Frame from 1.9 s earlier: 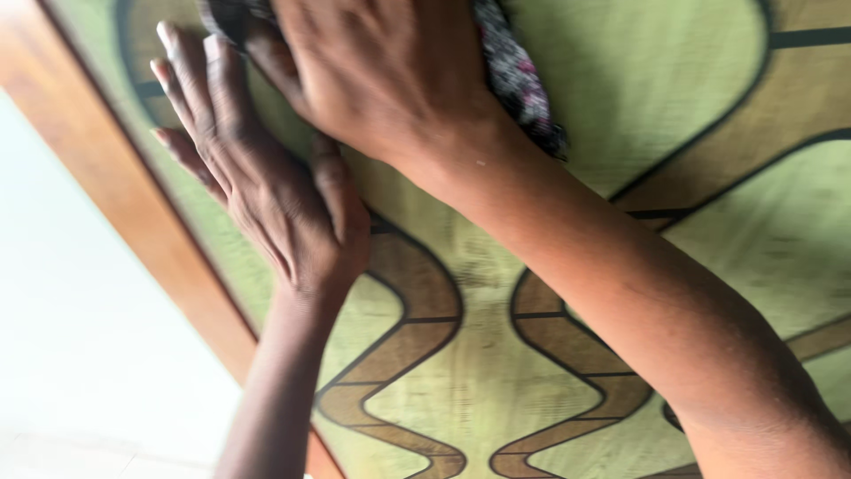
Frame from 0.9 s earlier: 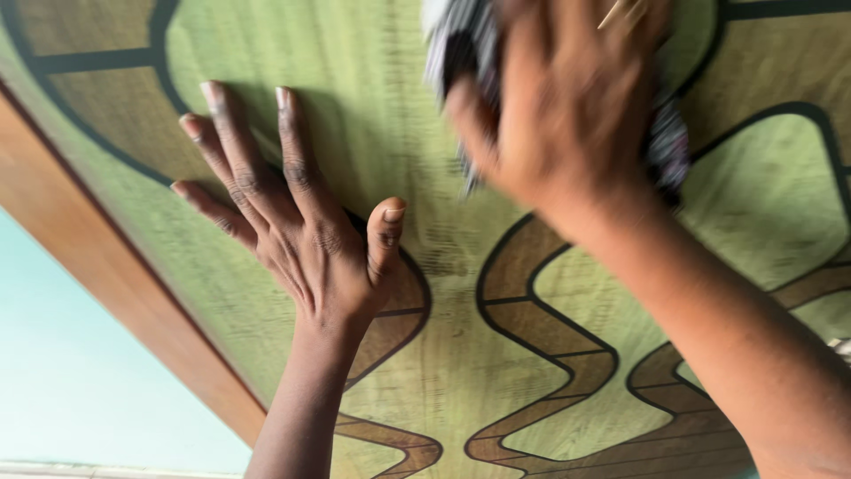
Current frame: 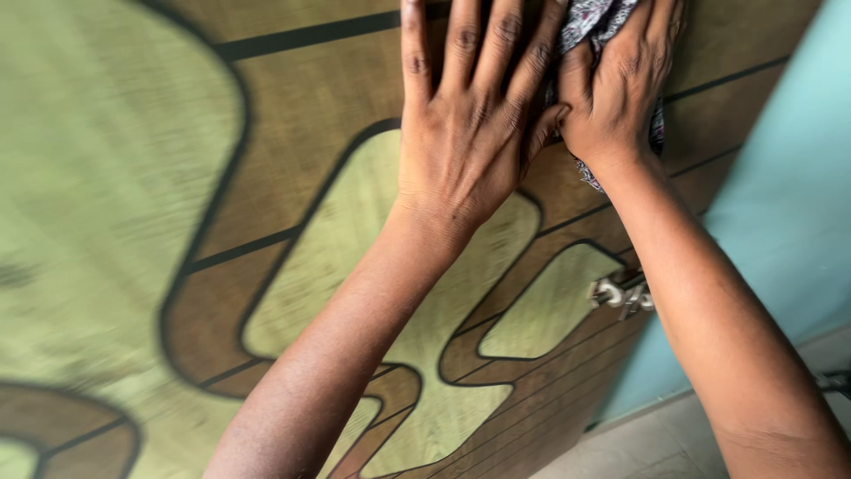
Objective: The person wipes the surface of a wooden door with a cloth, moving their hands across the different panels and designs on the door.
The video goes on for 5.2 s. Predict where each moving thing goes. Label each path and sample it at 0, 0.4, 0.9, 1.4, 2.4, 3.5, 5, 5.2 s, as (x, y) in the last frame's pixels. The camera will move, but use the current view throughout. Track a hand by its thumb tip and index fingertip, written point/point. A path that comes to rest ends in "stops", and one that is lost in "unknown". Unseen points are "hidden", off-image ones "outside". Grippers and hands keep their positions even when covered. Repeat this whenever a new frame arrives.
grey patterned cloth: (601, 40) (706, 83) (686, 87) (501, 96) outside (582, 146) (295, 357) (178, 414)
left hand: (567, 108)/outside (599, 124)/(622, 6) (608, 111)/(617, 19) (493, 238)/(433, 149) outside (525, 254)/(508, 199) (310, 463)/(254, 407) outside
right hand: (577, 43)/outside (751, 13)/outside (686, 75)/(747, 49) (453, 147)/(514, 65) outside (554, 176)/(603, 121) (259, 407)/(277, 358) outside/(150, 424)

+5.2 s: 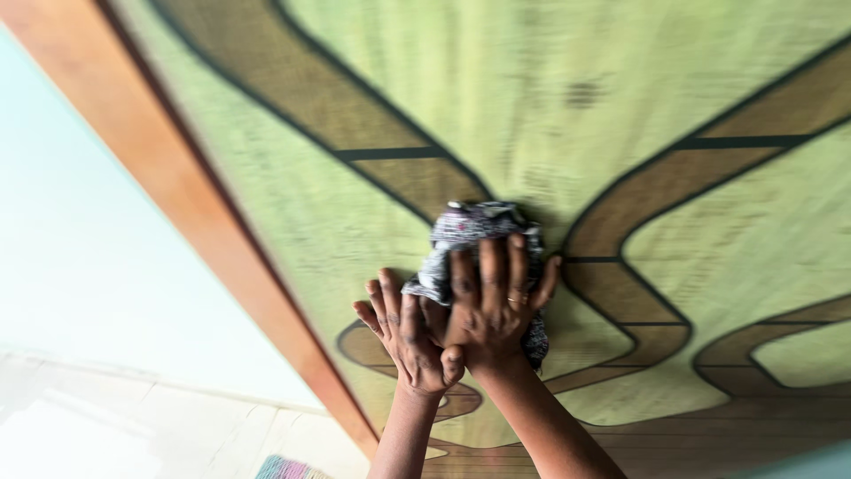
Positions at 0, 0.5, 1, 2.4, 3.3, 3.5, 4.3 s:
grey patterned cloth: (479, 250) (354, 290) (572, 311) (597, 248) (658, 237) (815, 219) (764, 107)
left hand: (455, 347)/(408, 288) (359, 375)/(324, 321) (516, 358)/(485, 317) (604, 369)/(585, 328) (598, 372)/(599, 338) (597, 349)/(616, 305) (765, 331)/(767, 229)
right hand: (430, 288)/(458, 246) (325, 333)/(321, 288) (528, 339)/(557, 305) (575, 282)/(595, 241) (641, 283)/(683, 221) (825, 211)/outside (735, 167)/(822, 90)

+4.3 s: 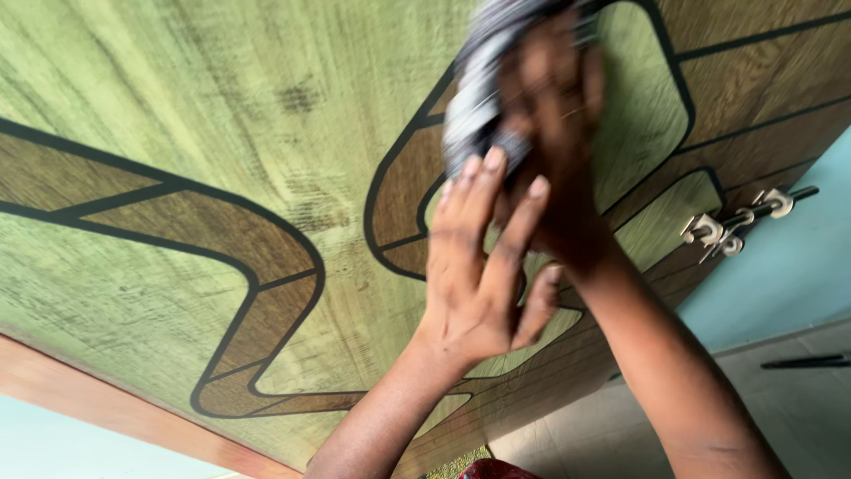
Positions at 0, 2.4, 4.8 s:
grey patterned cloth: (499, 80) (327, 111) hidden
left hand: (546, 265)/(518, 184) (286, 14)/outside unknown
right hand: (498, 133)/(530, 58) (492, 58)/outside (468, 77)/outside

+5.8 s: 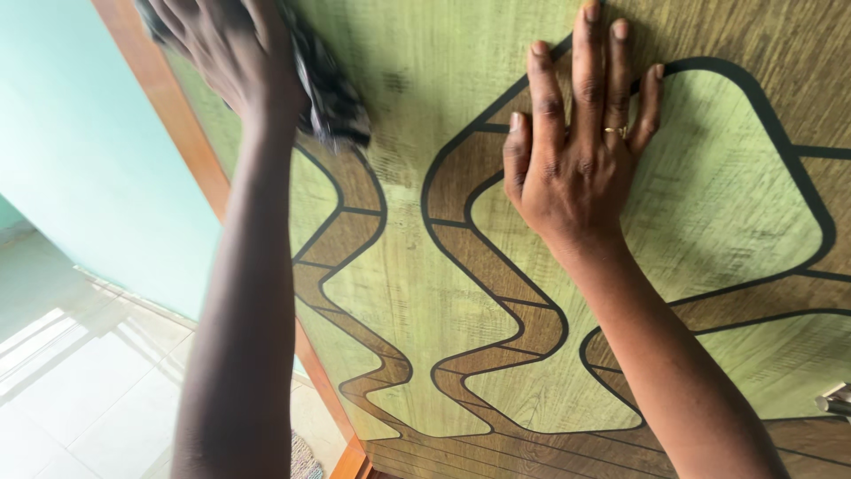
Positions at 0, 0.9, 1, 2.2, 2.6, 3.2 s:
grey patterned cloth: (306, 67) (453, 126) (454, 134) (436, 114) (373, 106) (318, 99)
left hand: outside (513, 47)/(506, 22) (529, 99)/(538, 42) (546, 91)/(570, 10) unknown
right hand: (526, 112)/(540, 43) (553, 100)/(595, 28) (567, 94)/(611, 28) (551, 116)/(575, 57) (548, 119)/(566, 75) (554, 116)/(571, 66)

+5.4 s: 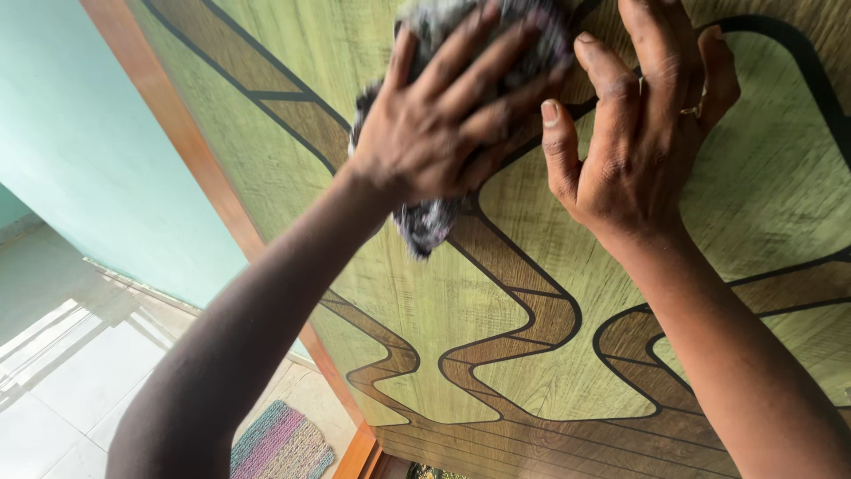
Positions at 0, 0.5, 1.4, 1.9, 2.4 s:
grey patterned cloth: (452, 93) (444, 113) (431, 145) (384, 124) (338, 103)
right hand: (553, 101)/(589, 45) (570, 119)/(581, 56) (555, 118)/(590, 52) (563, 121)/(602, 68) (565, 120)/(602, 66)

